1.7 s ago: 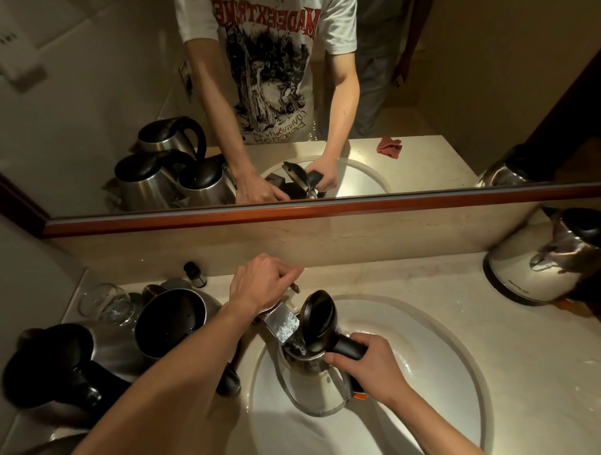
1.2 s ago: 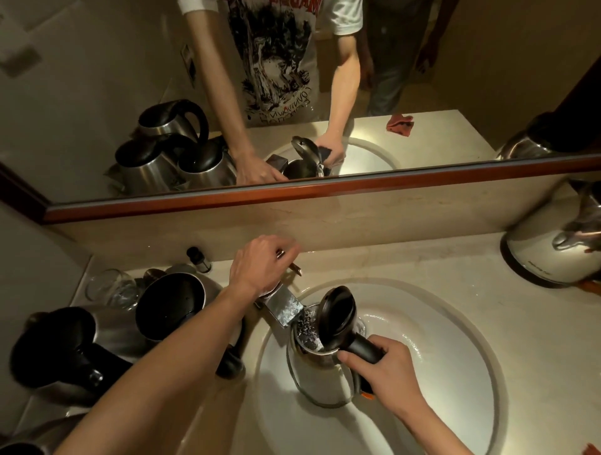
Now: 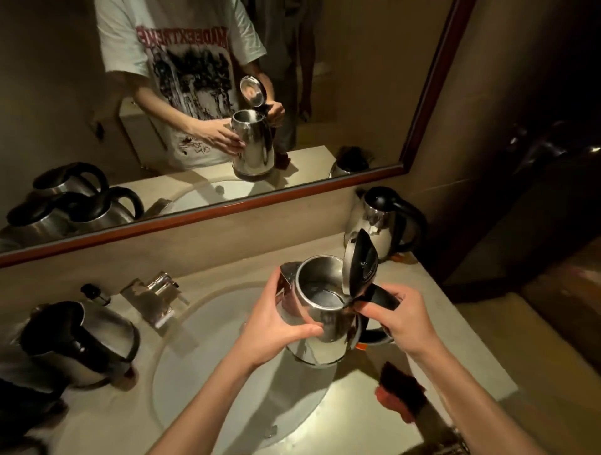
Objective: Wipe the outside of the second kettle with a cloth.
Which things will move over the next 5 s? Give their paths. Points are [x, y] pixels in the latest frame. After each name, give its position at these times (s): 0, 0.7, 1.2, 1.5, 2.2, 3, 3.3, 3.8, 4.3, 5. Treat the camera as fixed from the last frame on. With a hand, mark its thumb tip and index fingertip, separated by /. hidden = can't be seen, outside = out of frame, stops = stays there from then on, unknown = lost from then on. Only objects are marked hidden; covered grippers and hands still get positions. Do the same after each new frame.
polished steel kettle with black lid and handle: [324, 314] [417, 299] [420, 297] [421, 299] [442, 304] [422, 305] [421, 308] [432, 301] stops
red cloth: [399, 392] [399, 392] [399, 392] [399, 392] [399, 392] [399, 392] [399, 392] [399, 392] [400, 399] [381, 330]
left hand: [323, 332]/[300, 269] [424, 317]/[382, 272] [429, 319]/[390, 280] [431, 319]/[389, 278] [447, 282]/[424, 233] [409, 310]/[365, 271] [415, 327]/[368, 288] [416, 360]/[371, 324] [399, 400]/[381, 378] [365, 314]/[369, 306]
right hand: [356, 307]/[362, 307] [439, 293]/[441, 285] [440, 295]/[441, 289] [447, 298]/[443, 284] [437, 296]/[426, 242] [413, 295]/[409, 252] [412, 296]/[409, 252] [430, 363]/[429, 316] [410, 395]/[411, 388] [413, 331]/[420, 327]

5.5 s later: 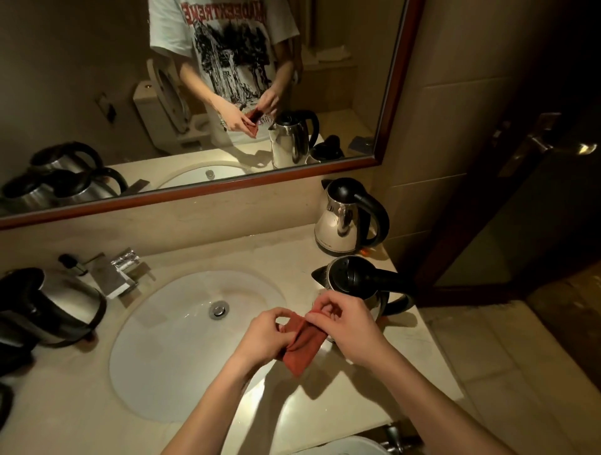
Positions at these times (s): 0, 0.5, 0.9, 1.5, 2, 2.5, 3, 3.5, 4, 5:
polished steel kettle with black lid and handle: [352, 289] [352, 289] [352, 301] [333, 301] [333, 300] [334, 299] [335, 296] [337, 290] [338, 294] [347, 300]
red cloth: [300, 343] [316, 349] [299, 322] [283, 296] [297, 303] [301, 314] [323, 324] [344, 313] [346, 333] [338, 268]
left hand: [298, 336]/[294, 318] [320, 340]/[324, 322] [293, 316]/[301, 308] [280, 296]/[283, 285] [290, 288]/[315, 285] [298, 306]/[309, 302] [354, 329]/[319, 319] [301, 313]/[347, 323] [306, 324]/[342, 332] [335, 281]/[325, 258]
right hand: [305, 315]/[311, 317] [309, 317]/[317, 317] [367, 304]/[376, 249] [340, 287]/[351, 275] [363, 267]/[357, 263] [371, 267]/[360, 262] [373, 270]/[361, 258] [380, 269]/[371, 254] [383, 267]/[372, 254] [387, 269]/[372, 255]

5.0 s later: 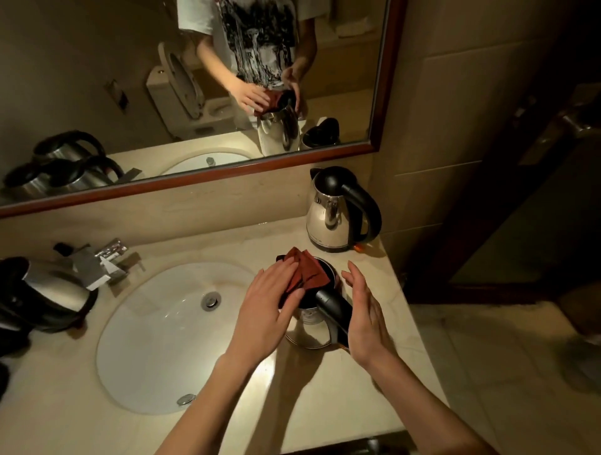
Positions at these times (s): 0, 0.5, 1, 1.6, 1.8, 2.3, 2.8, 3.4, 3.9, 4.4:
polished steel kettle with black lid and handle: [313, 308] [316, 308] [313, 297] [312, 299] [306, 295] [318, 292] [311, 286] [310, 286] [327, 285] [330, 286]
red cloth: [304, 271] [314, 268] [299, 283] [319, 290] [319, 285] [345, 284] [337, 287] [337, 289] [351, 297] [362, 282]
left hand: [301, 286]/[297, 259] [321, 294]/[314, 247] [317, 327]/[308, 283] [296, 274]/[309, 256] [289, 275]/[294, 253] [295, 265]/[297, 249] [294, 252]/[286, 234] [311, 255]/[281, 232] [329, 264]/[316, 232] [322, 257]/[307, 232]
right hand: [357, 276]/[350, 256] [350, 281]/[346, 255] [354, 275]/[352, 255] [335, 302]/[333, 270] [319, 303]/[325, 270] [351, 292]/[344, 271] [343, 284]/[334, 273] [354, 285]/[337, 276] [348, 308]/[349, 291] [373, 270]/[336, 262]

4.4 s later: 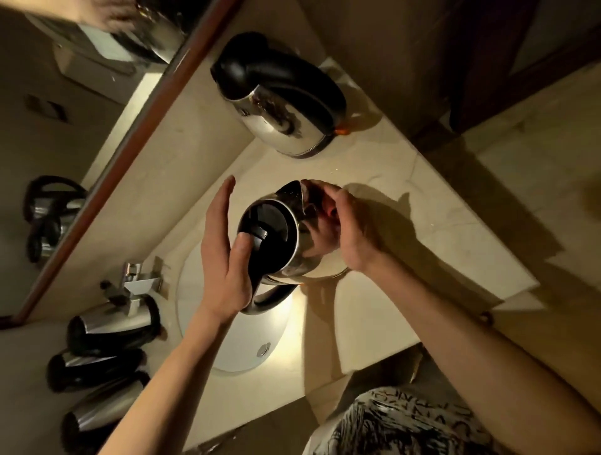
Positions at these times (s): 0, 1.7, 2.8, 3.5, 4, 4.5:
polished steel kettle with black lid and handle: [291, 235] [287, 308] [254, 326] [254, 326] [269, 298] [247, 235]
red cloth: [330, 206] [319, 297] [233, 338] [307, 343] stops
left hand: [243, 220]/[231, 180] [219, 300]/[218, 242] [213, 330]/[212, 332] [241, 317]/[236, 280] [292, 321]/[256, 265] [267, 259]/[234, 226]
right hand: [335, 182]/[303, 183] [304, 339]/[326, 276] [273, 309]/[251, 303] [251, 364]/[313, 277] [277, 328]/[320, 251] [243, 252]/[264, 191]

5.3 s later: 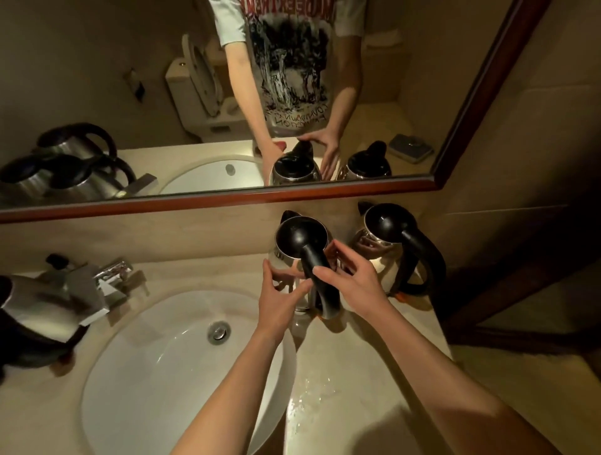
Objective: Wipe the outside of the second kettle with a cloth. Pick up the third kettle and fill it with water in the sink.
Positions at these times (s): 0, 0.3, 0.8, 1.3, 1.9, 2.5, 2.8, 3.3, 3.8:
brushed steel kettle with black lid and handle: [38, 319] [38, 319] [38, 319] [38, 319] [38, 319] [36, 315] [42, 319] [71, 368] [124, 390]
left hand: [316, 279]/[278, 263] [315, 276]/[272, 256] [255, 289]/[226, 261] outside outside outside outside outside [64, 372]/[53, 316]
right hand: [313, 271]/[333, 239] [316, 262]/[332, 238] [287, 299]/[314, 242] outside/[101, 315] outside outside outside [25, 389]/[14, 427] [110, 385]/[106, 424]

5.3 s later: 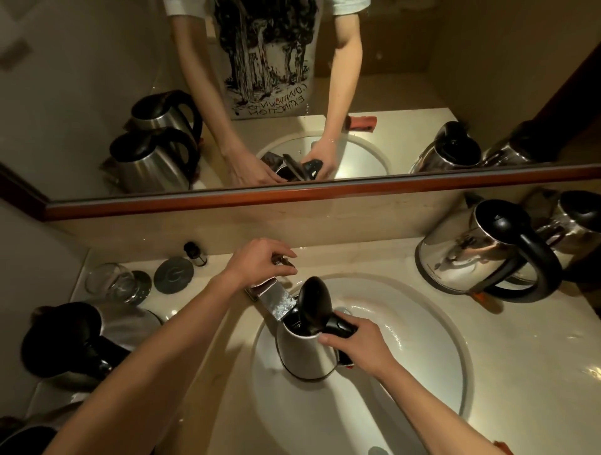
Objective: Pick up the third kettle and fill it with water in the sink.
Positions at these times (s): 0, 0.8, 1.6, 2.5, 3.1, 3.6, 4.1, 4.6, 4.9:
left hand: [298, 269]/[296, 256] [306, 260]/[296, 258] [290, 234]/[281, 226] [293, 245]/[283, 238] [293, 244]/[284, 239] [292, 243]/[285, 239] [292, 244]/[285, 240] stops
right hand: [317, 339]/[321, 319] [317, 350]/[320, 323] [320, 355]/[325, 314] [320, 353]/[322, 314] [317, 344]/[339, 339] [318, 332]/[342, 329] [314, 335]/[334, 330] [316, 335]/[343, 332] [315, 336]/[341, 333]

